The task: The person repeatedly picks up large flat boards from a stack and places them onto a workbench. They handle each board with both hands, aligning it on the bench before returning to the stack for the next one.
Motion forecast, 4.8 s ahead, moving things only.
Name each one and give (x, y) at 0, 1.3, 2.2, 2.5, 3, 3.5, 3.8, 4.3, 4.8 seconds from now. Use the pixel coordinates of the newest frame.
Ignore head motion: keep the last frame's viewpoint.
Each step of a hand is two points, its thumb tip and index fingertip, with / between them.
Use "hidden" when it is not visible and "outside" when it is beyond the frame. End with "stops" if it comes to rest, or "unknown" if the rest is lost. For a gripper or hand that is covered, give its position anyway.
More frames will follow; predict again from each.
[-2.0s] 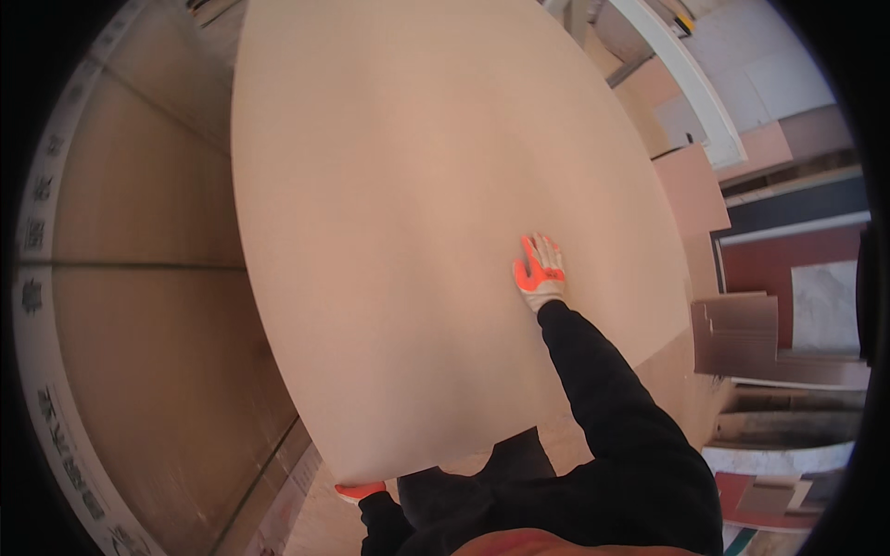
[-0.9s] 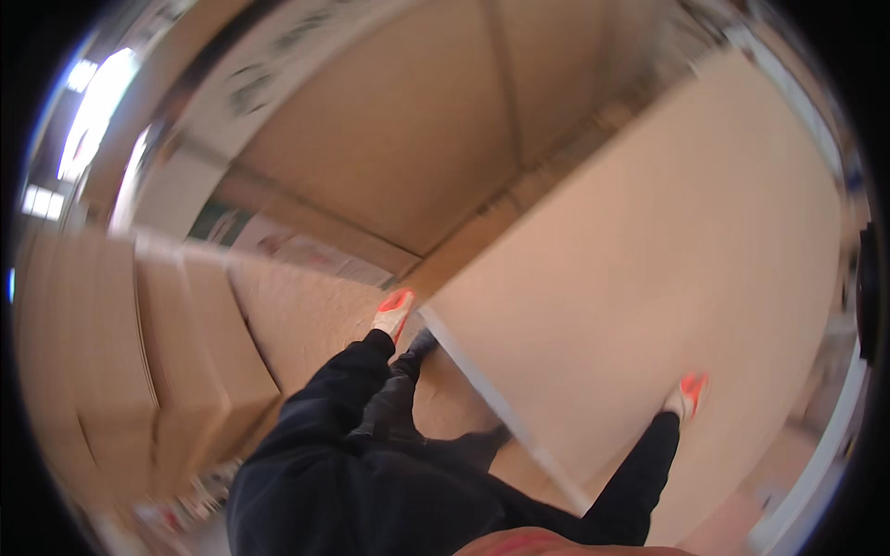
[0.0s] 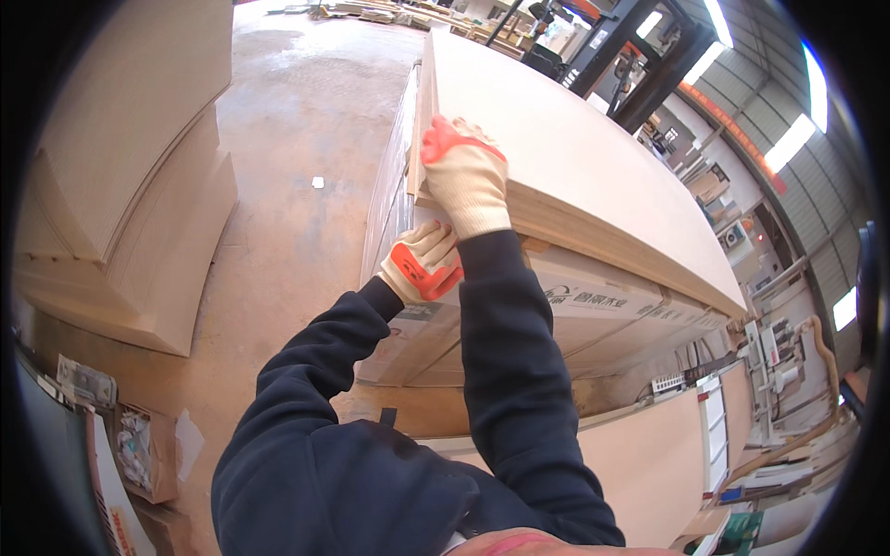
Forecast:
large flat beige board: (584, 160) (640, 353) (560, 497) (591, 549) (558, 464) (552, 435) (543, 462) (563, 542) (554, 519)
left hand: (453, 268)/(455, 251) (506, 526)/(551, 512) (243, 376)/(272, 361) (230, 369)/(266, 355) (185, 285)/(222, 268) (208, 264)/(220, 253) (244, 270)/(263, 257) (401, 391)/(409, 398) (380, 394)/(388, 404)
right hand: (433, 136)/(440, 124) outside outside outside outside outside outside outside outside

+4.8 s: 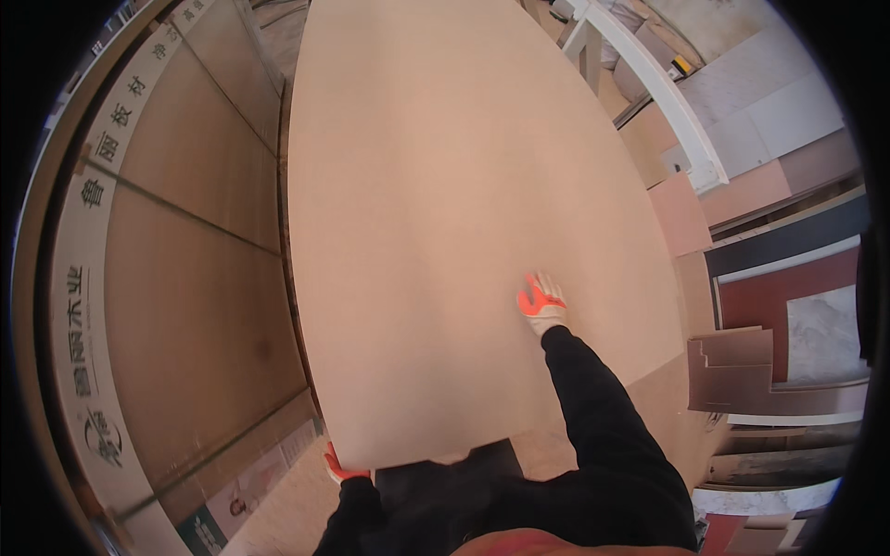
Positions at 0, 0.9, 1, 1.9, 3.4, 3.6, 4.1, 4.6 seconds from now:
large flat beige board: (452, 208) (465, 173) (440, 205) (598, 162) stops
left hand: (319, 451)/(329, 431) (327, 417)/(338, 403) (352, 427)/(352, 417) outside unknown
right hand: (528, 294)/(535, 274) (511, 242)/(517, 224) (520, 250)/(524, 232) unknown

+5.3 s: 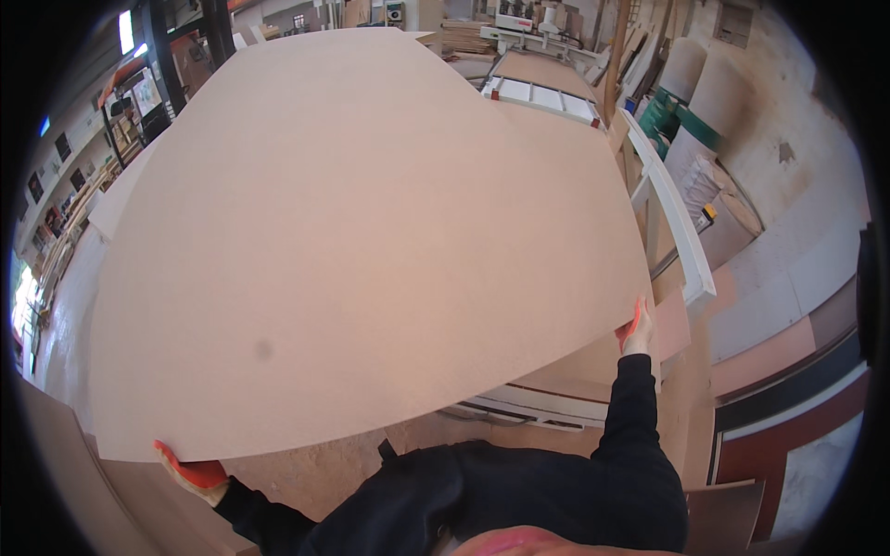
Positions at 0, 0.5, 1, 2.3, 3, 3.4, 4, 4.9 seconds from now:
large flat beige board: (362, 215) (327, 244) (351, 255) (513, 273) (510, 264) (319, 165) stops
large flat beige board: (114, 202) (114, 202) (114, 202) hidden hidden hidden (205, 146) (251, 134)
left hand: (158, 443)/(161, 416) (170, 488)/(171, 467) (167, 455)/(173, 439) (322, 349)/(341, 350) (353, 339)/(369, 341) (363, 321)/(361, 326) (189, 272)/(177, 263) (205, 196)/(228, 188)
right hand: (646, 294)/(633, 291) (540, 371)/(516, 359) (522, 430)/(500, 423) (526, 322)/(541, 315) (537, 299)/(547, 290) (548, 288)/(559, 280) (118, 262)/(112, 248) (270, 207)/(252, 183)

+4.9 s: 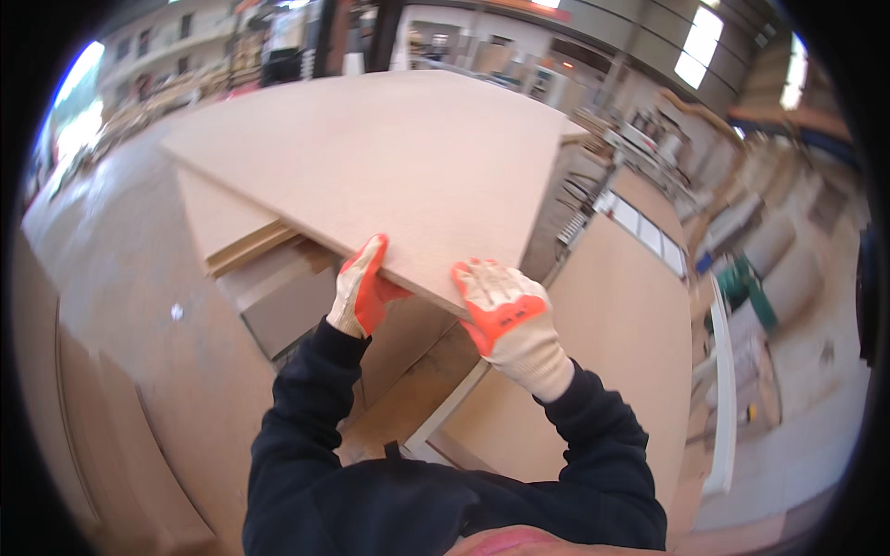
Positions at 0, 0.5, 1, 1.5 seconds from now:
large flat beige board: (410, 153) (462, 167) (514, 283) (566, 311)
left hand: (375, 234)/(402, 235) (461, 272)/(465, 268) (455, 531)/(475, 458) (199, 409)/(216, 371)
right hand: (470, 313)/(464, 271) (553, 335)/(550, 304) (704, 459)/(708, 437) (716, 404)/(722, 393)

